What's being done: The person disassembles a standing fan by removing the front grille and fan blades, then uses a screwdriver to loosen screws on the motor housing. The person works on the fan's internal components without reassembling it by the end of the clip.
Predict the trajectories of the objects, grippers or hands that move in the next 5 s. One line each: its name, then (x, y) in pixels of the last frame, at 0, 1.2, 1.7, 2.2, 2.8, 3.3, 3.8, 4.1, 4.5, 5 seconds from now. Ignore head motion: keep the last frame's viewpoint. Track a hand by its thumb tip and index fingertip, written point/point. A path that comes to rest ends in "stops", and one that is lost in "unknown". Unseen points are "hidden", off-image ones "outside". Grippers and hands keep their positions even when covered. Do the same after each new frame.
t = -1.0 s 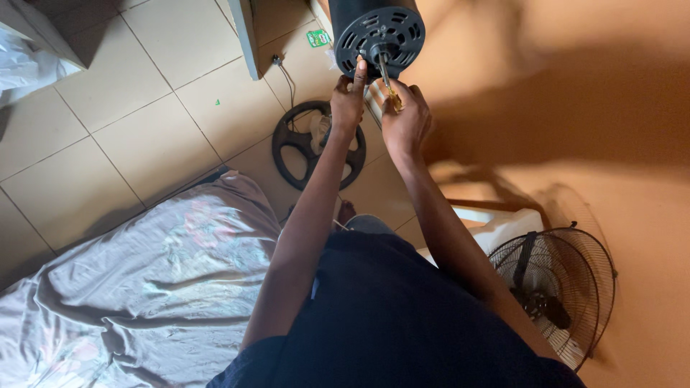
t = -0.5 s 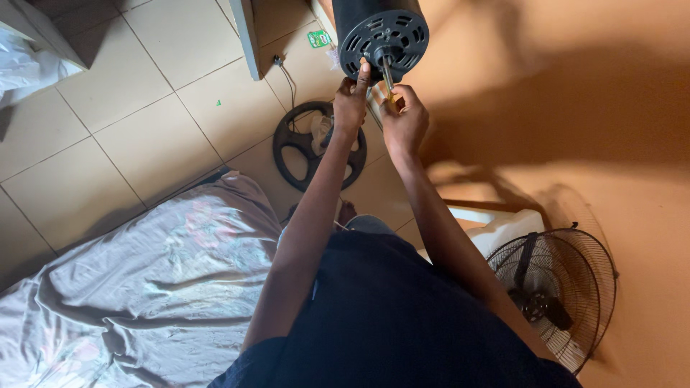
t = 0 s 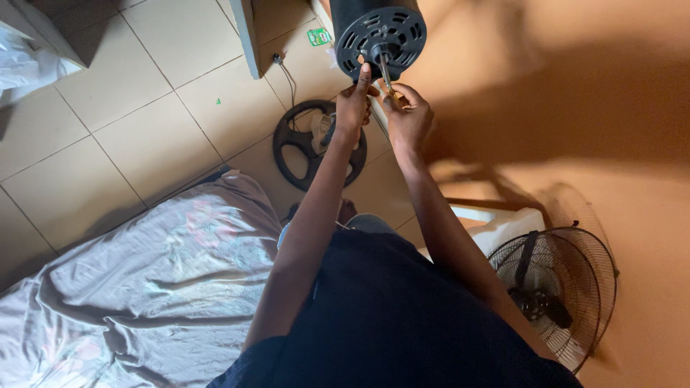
left hand: (365, 67)/(375, 97) (376, 78)/(387, 77) (376, 78)/(389, 77) (378, 77)/(391, 76) (375, 78)/(389, 76) (375, 79)/(387, 75) (377, 77)/(390, 75) (375, 80)/(390, 76) (374, 81)/(385, 77) (368, 75)/(384, 74)
right hand: (386, 95)/(391, 85) (395, 106)/(405, 109) (396, 110)/(404, 110) (403, 107)/(410, 106) (401, 109)/(407, 108) (403, 113)/(407, 114) (388, 117)/(405, 112) (398, 116)/(399, 115) (407, 118)/(410, 120) (388, 126)/(392, 121)

